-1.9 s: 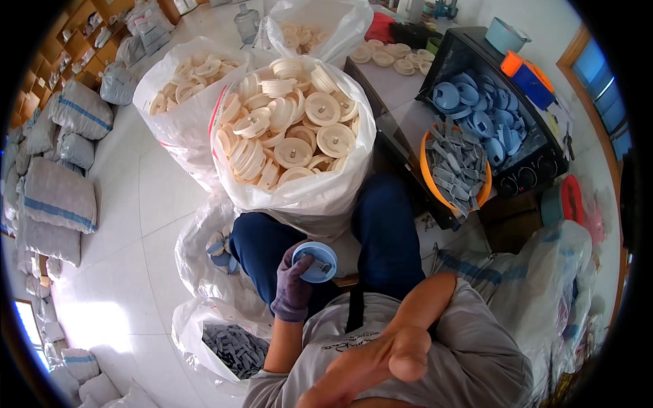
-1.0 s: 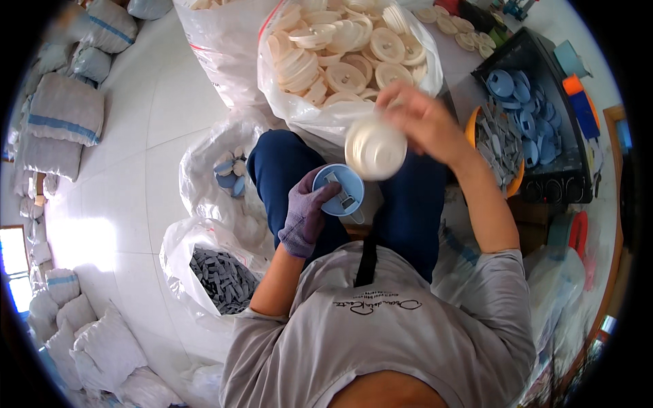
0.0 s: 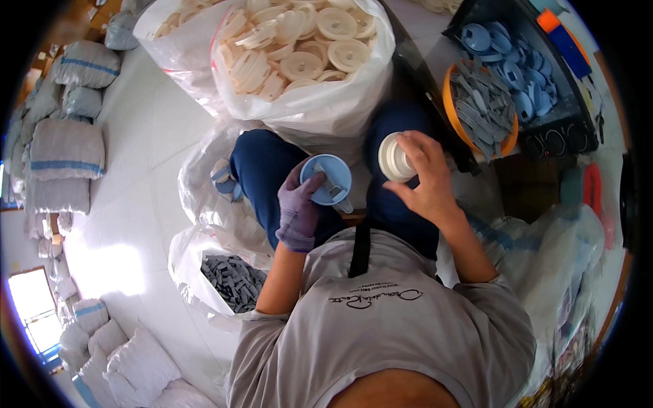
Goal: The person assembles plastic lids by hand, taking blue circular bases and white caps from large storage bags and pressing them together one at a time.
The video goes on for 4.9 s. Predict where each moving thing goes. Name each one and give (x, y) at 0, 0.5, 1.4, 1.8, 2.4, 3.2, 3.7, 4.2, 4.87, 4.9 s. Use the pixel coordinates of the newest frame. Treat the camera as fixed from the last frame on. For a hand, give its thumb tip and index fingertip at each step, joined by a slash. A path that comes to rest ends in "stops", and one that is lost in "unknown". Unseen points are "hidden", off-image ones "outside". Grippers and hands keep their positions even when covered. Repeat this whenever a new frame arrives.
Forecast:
blue round lid base: (325, 180) (345, 172) (348, 178) (349, 182) (350, 181) (355, 189) (357, 186) (348, 203) (342, 209) (341, 209)
gray plastic lever: (332, 187) (349, 180) (352, 188) (355, 191) (354, 190) (356, 199) (358, 196) (352, 221) (341, 228) (340, 229)
white round plastic cap: (398, 157) (422, 157) (423, 157) (423, 157) (423, 157) (423, 157) (398, 161) (353, 179) (350, 188) (350, 189)
left hand: (324, 176)/(321, 159) (339, 169)/(336, 152) (343, 172)/(340, 157) (348, 178)/(350, 161) (336, 177)/(350, 160) (325, 179)/(361, 154) (324, 170)/(358, 153) (311, 168)/(359, 168) (321, 181)/(341, 173) (325, 185)/(336, 174)
right hand: (395, 182)/(403, 138) (408, 185)/(418, 159) (363, 196)/(358, 193) (364, 199)/(363, 200) (353, 216)/(358, 188) (399, 197)/(407, 171) (400, 182)/(406, 143) (362, 202)/(348, 180) (349, 223)/(343, 188) (348, 224)/(342, 189)

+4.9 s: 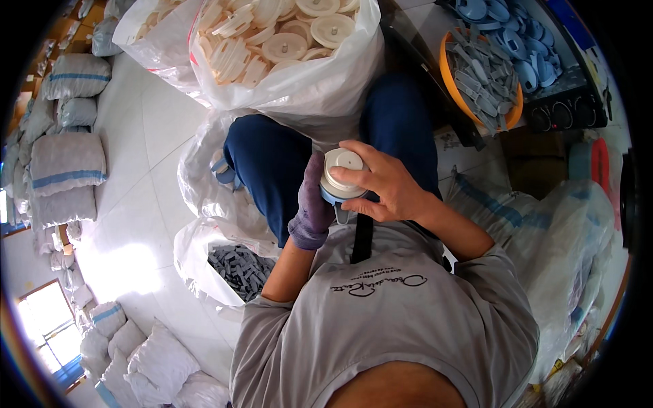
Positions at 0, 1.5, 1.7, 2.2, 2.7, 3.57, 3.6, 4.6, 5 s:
blue round lid base: (340, 192) (345, 188) (345, 187) (345, 184) (345, 186) (341, 203) (339, 198) (326, 156) (330, 152)
gray plastic lever: (341, 212) (340, 201) (338, 200) (331, 195) (341, 199) (329, 211) (329, 207) (328, 166) (330, 165)
white round plastic cap: (344, 171) (349, 170) (349, 170) (348, 168) (352, 168) (358, 180) (359, 171) (401, 3) outside
left hand: (321, 168)/(332, 156) (351, 183)/(343, 162) (333, 168)/(357, 168) (330, 157)/(358, 158) (328, 154)/(354, 155) (316, 177)/(349, 167) (317, 178)/(348, 163) (319, 156)/(331, 139) (317, 147)/(335, 129)
right hand: (346, 208)/(335, 172) (351, 181)/(348, 158) (360, 179)/(347, 158) (368, 169)/(350, 153) (358, 183)/(351, 147) (361, 193)/(349, 155) (363, 187)/(353, 146) outside (261, 19)/(248, 8)

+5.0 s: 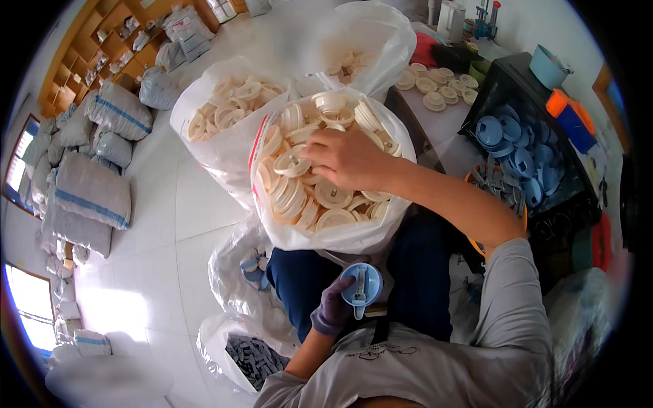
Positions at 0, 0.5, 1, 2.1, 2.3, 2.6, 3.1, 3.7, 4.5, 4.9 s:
blue round lid base: (360, 284) (349, 293) (368, 294) (374, 311) (374, 310) (369, 308) (367, 311) (366, 318) (360, 321) (364, 317)
gray plastic lever: (359, 294) (355, 305) (371, 306) (369, 323) (370, 322) (368, 321) (365, 324) (363, 333) (356, 334) hidden
white round plastic cap: (293, 161) (344, 272) (373, 272) (379, 292) (378, 292) (372, 293) (373, 298) (371, 301) (365, 305) (363, 299)
left hand: (351, 280)/(366, 262) (349, 289)/(352, 270) (365, 292)/(367, 269) (347, 292)/(377, 273) (344, 291)/(371, 269) (335, 284)/(373, 273) (341, 282)/(370, 277) (365, 303)/(358, 286) (357, 298)/(358, 283) (368, 304)/(361, 282)
right hand: (319, 165)/(310, 153) (366, 257)/(351, 244) (374, 285)/(379, 253) (384, 307)/(377, 278) (382, 307)/(377, 282) (380, 307)/(368, 295) (373, 324)/(366, 300) (368, 328)/(366, 306) (364, 331)/(363, 309) (370, 324)/(372, 295)

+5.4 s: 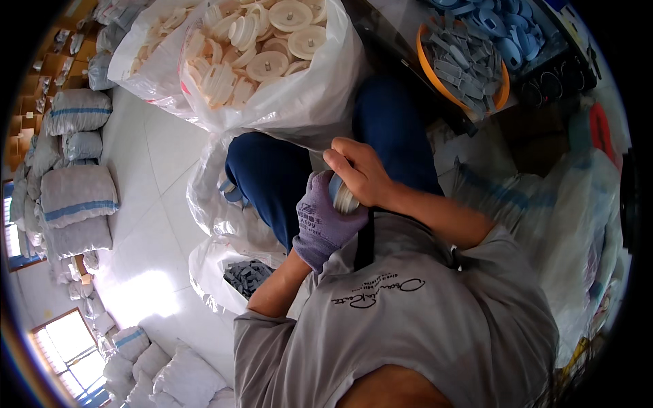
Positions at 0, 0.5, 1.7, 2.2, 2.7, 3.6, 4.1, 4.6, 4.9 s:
blue round lid base: (336, 187) (329, 183) (351, 230) (341, 200) (223, 186) hidden hidden hidden hidden
white round plastic cap: (347, 195) (341, 193) (358, 244) (352, 208) (230, 189) hidden hidden hidden hidden
blue round lid base: hidden hidden hidden hidden hidden hidden hidden (497, 1) (354, 92)
gray plastic lever: hidden hidden hidden hidden hidden (459, 10) (485, 9) (508, 11) (387, 122)
left hand: (362, 201)/(335, 170) (356, 197)/(330, 168) (364, 257)/(355, 219) (363, 217)/(338, 185) (249, 188)/(214, 185) (208, 172)/(199, 166) (202, 173)/(195, 168) (300, 154)/(294, 126) (334, 118)/(329, 101)
right hand: (325, 153)/(344, 165) (327, 140)/(336, 160) (358, 228)/(365, 221) (345, 159)/(345, 182) (326, 153)/(331, 153) (469, 8)/(475, 12) outside (491, 6)/(495, 3) (374, 125)/(371, 102)

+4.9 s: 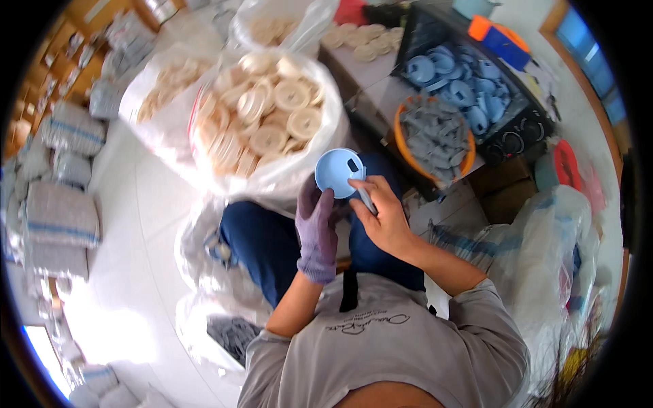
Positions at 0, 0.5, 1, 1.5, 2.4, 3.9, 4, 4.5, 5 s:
blue round lid base: (340, 172) (301, 230) (322, 232) (324, 236) (276, 234) (319, 253) (319, 254) (312, 254) (311, 229)
gray plastic lever: (366, 199) (337, 234) (329, 238) (330, 243) (282, 239) (325, 268) (326, 268) (318, 268) (316, 250)
white round plastic cap: hidden hidden hidden hidden hidden (313, 234) (312, 233) (319, 228) (336, 223)
left hand: (322, 195)/(318, 178) (295, 235)/(299, 221) (305, 235)/(297, 214) (320, 239)/(304, 213) (273, 235)/(272, 224) (285, 239)/(311, 216) (284, 239)/(311, 216) (320, 254)/(289, 223) (323, 229)/(301, 202)
right hand: (356, 202)/(354, 182) (338, 238)/(332, 227) (346, 242)/(338, 241) (337, 249)/(333, 253) (257, 130)/(255, 118) (325, 248)/(308, 236) (325, 247)/(309, 236) (328, 246)/(317, 234) (333, 251)/(329, 226)

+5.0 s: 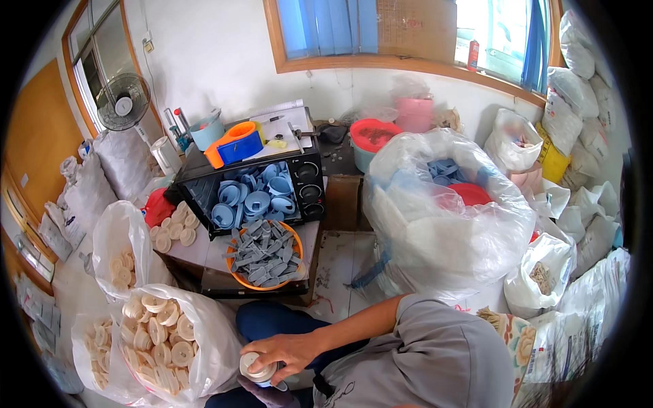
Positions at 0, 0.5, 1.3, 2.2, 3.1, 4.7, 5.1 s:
blue round lid base: (262, 378) (268, 380) (279, 383) (279, 392) (268, 379) (303, 391) outside
gray plastic lever: (281, 387) (286, 388) (293, 390) (292, 399) hidden hidden hidden
white round plastic cap: (257, 366) (265, 367) (261, 375) (269, 380) (277, 377) (315, 391) outside
left hand: (268, 372)/(239, 369) (264, 377)/(242, 367) (245, 385)/(258, 364) (272, 386)/(256, 379) (295, 373)/(263, 370) (327, 395)/(303, 387) outside
right hand: (276, 381)/(254, 372) (282, 384)/(260, 373) (287, 389)/(255, 376) (287, 395)/(259, 383) (251, 364)/(260, 362) (305, 389)/(300, 381) (196, 255)/(192, 253)

